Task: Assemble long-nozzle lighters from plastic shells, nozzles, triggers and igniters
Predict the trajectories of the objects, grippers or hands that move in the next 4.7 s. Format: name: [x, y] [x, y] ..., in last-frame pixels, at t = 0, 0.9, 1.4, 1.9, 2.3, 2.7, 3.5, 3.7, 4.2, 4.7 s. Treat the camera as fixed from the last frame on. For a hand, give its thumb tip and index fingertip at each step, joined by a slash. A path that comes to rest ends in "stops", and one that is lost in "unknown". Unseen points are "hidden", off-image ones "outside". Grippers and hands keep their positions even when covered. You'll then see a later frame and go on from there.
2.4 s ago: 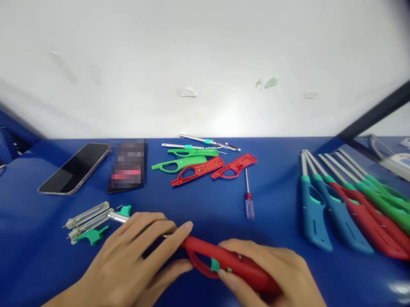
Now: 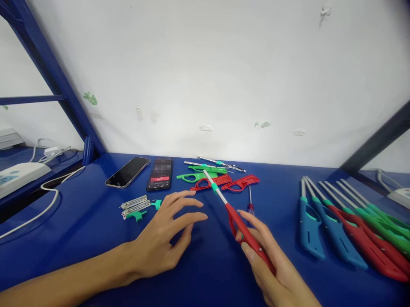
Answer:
red long-nozzle lighter: [238, 222] [241, 221] [223, 234] [211, 238] [220, 239] [220, 239] [220, 239] [220, 239] [213, 228] [213, 230]
purple-handled screwdriver: [250, 203] [250, 203] [250, 203] [250, 203] [253, 214] [263, 215] [304, 235] [322, 238] [313, 241] [334, 247]
left hand: [187, 220]/[208, 219] [166, 189]/[172, 196] [155, 200]/[152, 201] [156, 194]/[150, 200] [174, 196]/[174, 198] [191, 223]/[203, 222] [208, 252]/[232, 271] [242, 260]/[267, 270] [274, 281]/[283, 297] [269, 277]/[284, 290]
right hand: [247, 240]/[240, 214] [255, 234]/[245, 217] [239, 261]/[230, 246] [230, 264]/[223, 245] [254, 225]/[250, 222] [267, 223]/[256, 222] [288, 224]/[276, 219] [302, 226]/[283, 227] [289, 229]/[279, 233] [304, 231]/[295, 242]

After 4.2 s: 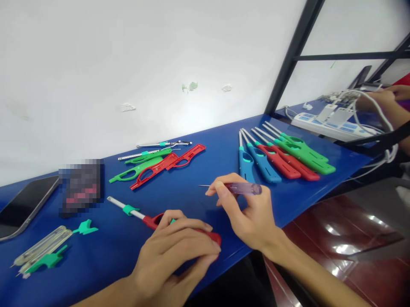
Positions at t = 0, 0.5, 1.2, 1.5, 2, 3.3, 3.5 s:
left hand: [211, 243]/[218, 254] [208, 242]/[217, 248] [206, 242]/[214, 220] [206, 244]/[215, 222] [207, 244]/[221, 232] [205, 236]/[225, 234] [203, 236]/[225, 233]
right hand: [218, 187]/[212, 196] [228, 184]/[224, 196] [235, 220]/[238, 215] [235, 219]/[235, 214] [230, 224]/[226, 213] [222, 219]/[226, 231] [221, 220]/[219, 219]

